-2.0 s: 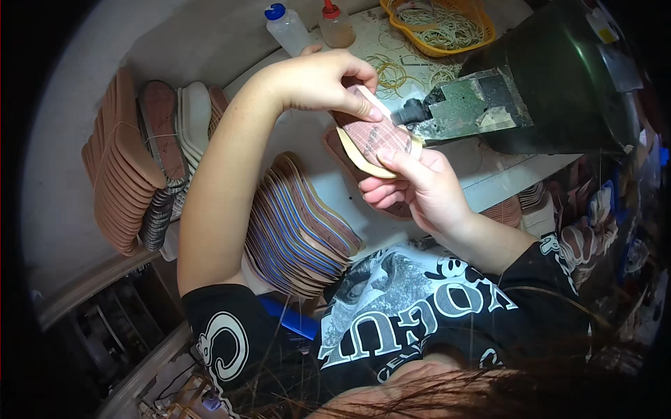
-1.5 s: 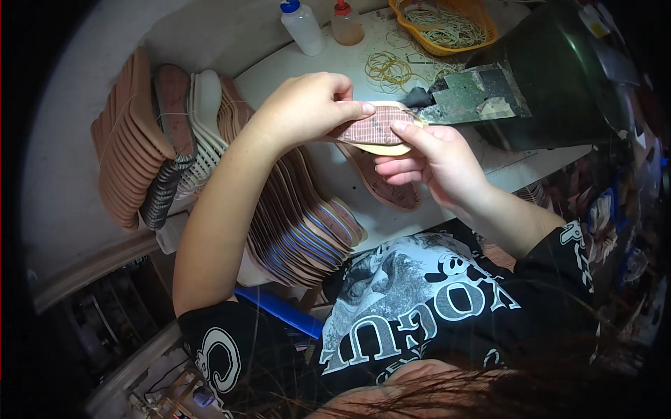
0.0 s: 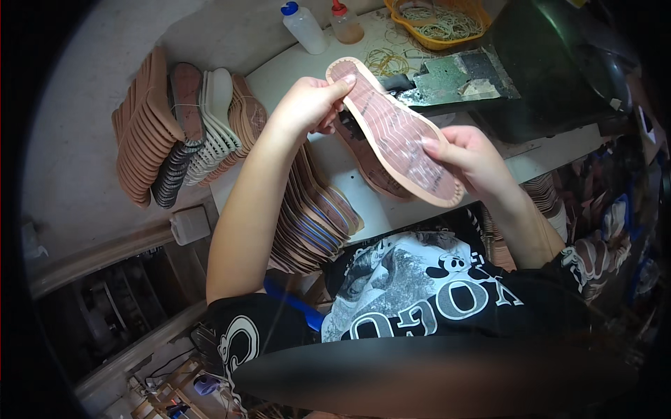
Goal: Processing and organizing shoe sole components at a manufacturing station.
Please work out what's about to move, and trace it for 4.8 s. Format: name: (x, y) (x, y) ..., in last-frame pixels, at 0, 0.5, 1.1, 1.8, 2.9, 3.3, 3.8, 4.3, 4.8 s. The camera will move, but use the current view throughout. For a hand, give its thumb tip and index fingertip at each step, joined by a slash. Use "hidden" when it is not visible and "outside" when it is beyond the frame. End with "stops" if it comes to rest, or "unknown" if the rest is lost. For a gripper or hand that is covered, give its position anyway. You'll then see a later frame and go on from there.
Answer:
pink insole with beige edging: (393, 134) (369, 161) (378, 173) stops
pink insole with beige edging: (329, 199) (329, 199) (308, 200) (272, 202) (325, 175) (351, 148) (382, 118) (369, 116) (353, 110)
left hand: (357, 76)/(339, 105) (309, 184)/(289, 171) (318, 200)/(302, 182) (273, 173)/(262, 148) (340, 175)/(298, 153) (328, 105)/(294, 79) (361, 65)/(355, 69) (349, 55)/(317, 54) (369, 110)/(355, 90)
right hand: (427, 141)/(414, 150) (390, 192)/(390, 160) (337, 205)/(344, 202) (364, 281)/(385, 265) (346, 204)/(349, 190) (385, 195)/(378, 179) (409, 160)/(394, 156) (391, 148)/(377, 159) (384, 122)/(369, 129)

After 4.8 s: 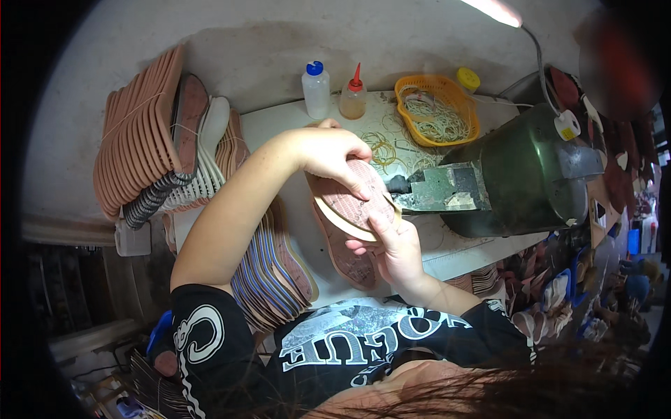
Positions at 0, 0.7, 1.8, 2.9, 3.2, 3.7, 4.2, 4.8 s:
pink insole with beige edging: (349, 194) (317, 225) (376, 236) (360, 190) (356, 197) (332, 261) (402, 254) (348, 229)
left hand: (363, 198)/(352, 172) (355, 201)/(328, 197) (359, 184)/(343, 202) (369, 196)/(358, 183) (363, 199)/(345, 191) (360, 198)/(343, 213) (370, 194)/(346, 227) (335, 193)/(339, 190)
right hand: (376, 214)/(359, 216) (382, 208)/(362, 213) (380, 284)/(370, 285) (387, 204)/(361, 215) (384, 202)/(358, 213) (381, 201)/(363, 208) (408, 278)/(392, 273) (355, 270)/(341, 262)

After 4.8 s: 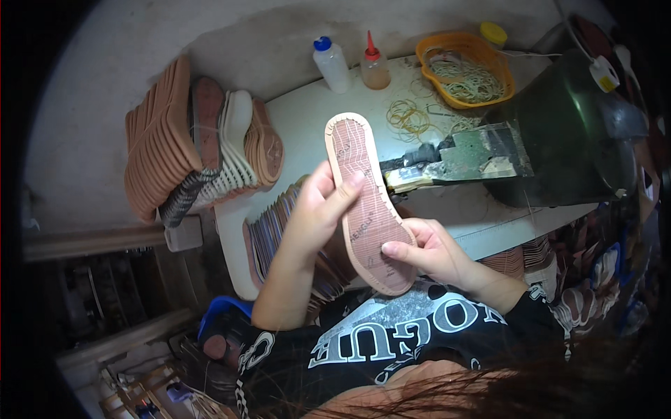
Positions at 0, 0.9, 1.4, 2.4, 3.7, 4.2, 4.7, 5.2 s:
pink insole with beige edging: (367, 206) (353, 224) (359, 229) stops
pink insole with beige edging: (336, 245) (336, 245) (328, 227) (369, 223) (386, 176) (373, 164) (353, 178) (358, 219)
left hand: (357, 169)/(364, 165) (314, 245)/(278, 216) (329, 249)/(317, 226) (371, 226)/(360, 214) (390, 118)/(357, 96) (396, 167)/(381, 144) (390, 163)/(361, 154) (385, 167)/(356, 180)
right hand: (385, 249)/(372, 240) (378, 245)/(377, 225) (346, 255)/(357, 250) (384, 246)/(383, 247) (405, 215)/(387, 220) (400, 191)/(378, 199) (405, 182)/(382, 184) (410, 177)/(394, 183)

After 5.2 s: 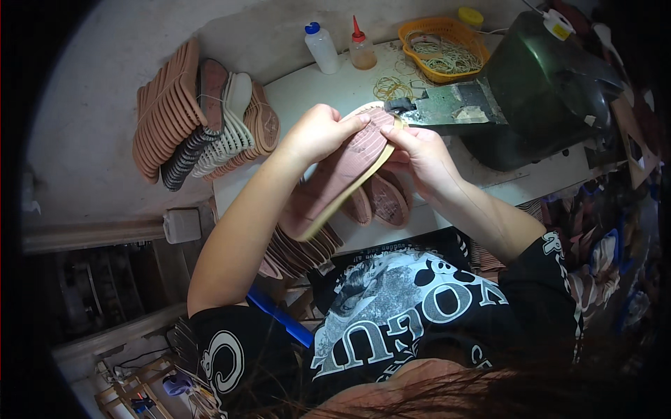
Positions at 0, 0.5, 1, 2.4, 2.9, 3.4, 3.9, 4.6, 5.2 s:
pink insole with beige edging: (344, 171) (389, 176) (382, 151) (360, 125) (334, 147) (406, 178) (380, 144) (354, 186) (366, 198)
left hand: (368, 123)/(343, 139) (383, 138)/(364, 162) (367, 115)/(354, 135) (370, 120)/(351, 113) (361, 121)/(346, 131) (373, 126)/(362, 153) (361, 96)/(355, 119) (354, 165)/(359, 167) (355, 174)/(362, 169)
right hand: (389, 126)/(376, 134) (391, 166)/(380, 165) (397, 207)/(387, 207) (384, 124)/(370, 138) (378, 119)/(365, 131) (401, 156)/(390, 165) (387, 157)/(373, 165) (384, 191)/(391, 189) (390, 192)/(392, 189)

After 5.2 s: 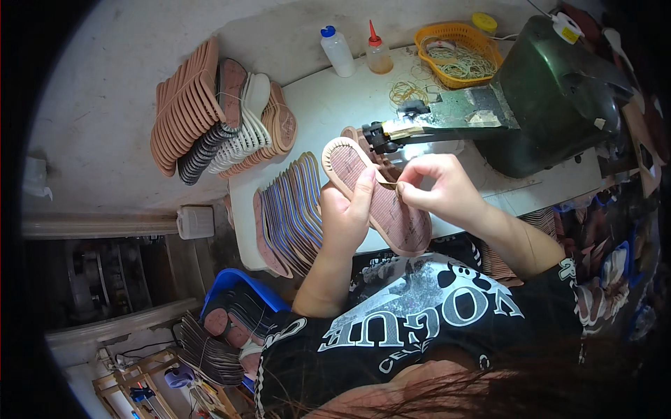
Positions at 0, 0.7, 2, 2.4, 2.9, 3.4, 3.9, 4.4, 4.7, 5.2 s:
pink insole with beige edging: (380, 197) (398, 165) (345, 187) stops
pink insole with beige edging: (313, 191) (313, 191) (326, 200) (378, 196) (360, 162) (397, 133) (379, 129) (369, 119) (360, 126) (345, 151)
left hand: (369, 174)/(377, 169) (377, 110)/(370, 116) (307, 195)/(309, 181) (379, 191)/(384, 175) (362, 143)/(358, 134) (388, 101)/(382, 104) (393, 125)/(386, 94) (392, 127)/(372, 113) (389, 126)/(366, 124) (379, 124)/(360, 132)
right hand: (404, 192)/(406, 189) (421, 201)/(407, 197) (376, 222)/(376, 218) (388, 214)/(386, 221) (392, 211)/(387, 212) (416, 184)/(404, 192) (400, 148)/(382, 154) (399, 138)/(381, 143) (402, 132)/(383, 140) (403, 124)/(386, 135)

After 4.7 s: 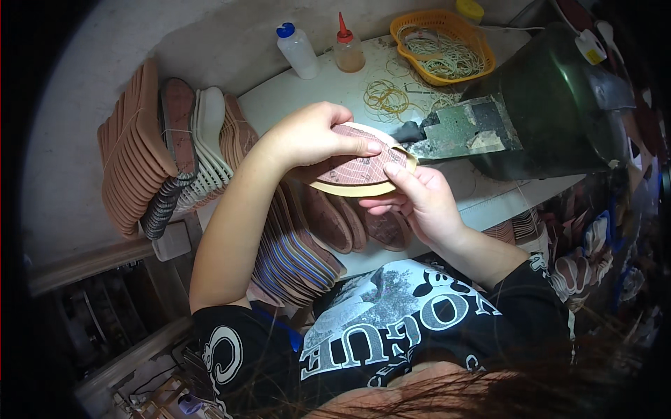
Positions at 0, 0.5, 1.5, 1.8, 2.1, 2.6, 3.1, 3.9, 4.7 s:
pink insole with beige edging: (344, 162) (326, 189) (400, 211) (389, 195) (380, 167) (372, 143) (368, 154) (333, 167) (406, 224)
left hand: (376, 153)/(346, 146) (361, 147)/(337, 152) (389, 168)/(375, 189) (372, 150)/(362, 163) (352, 112)/(330, 138) (372, 129)/(375, 101) (378, 146)/(360, 129) (377, 147)/(347, 151) (384, 154)/(364, 185)
right hand: (394, 164)/(369, 169) (395, 154)/(373, 164) (409, 229)/(397, 226) (408, 254)/(400, 254) (401, 216)/(388, 218) (390, 164)/(371, 167) (396, 156)/(374, 167) (399, 153)/(376, 165) (399, 182)/(395, 198)

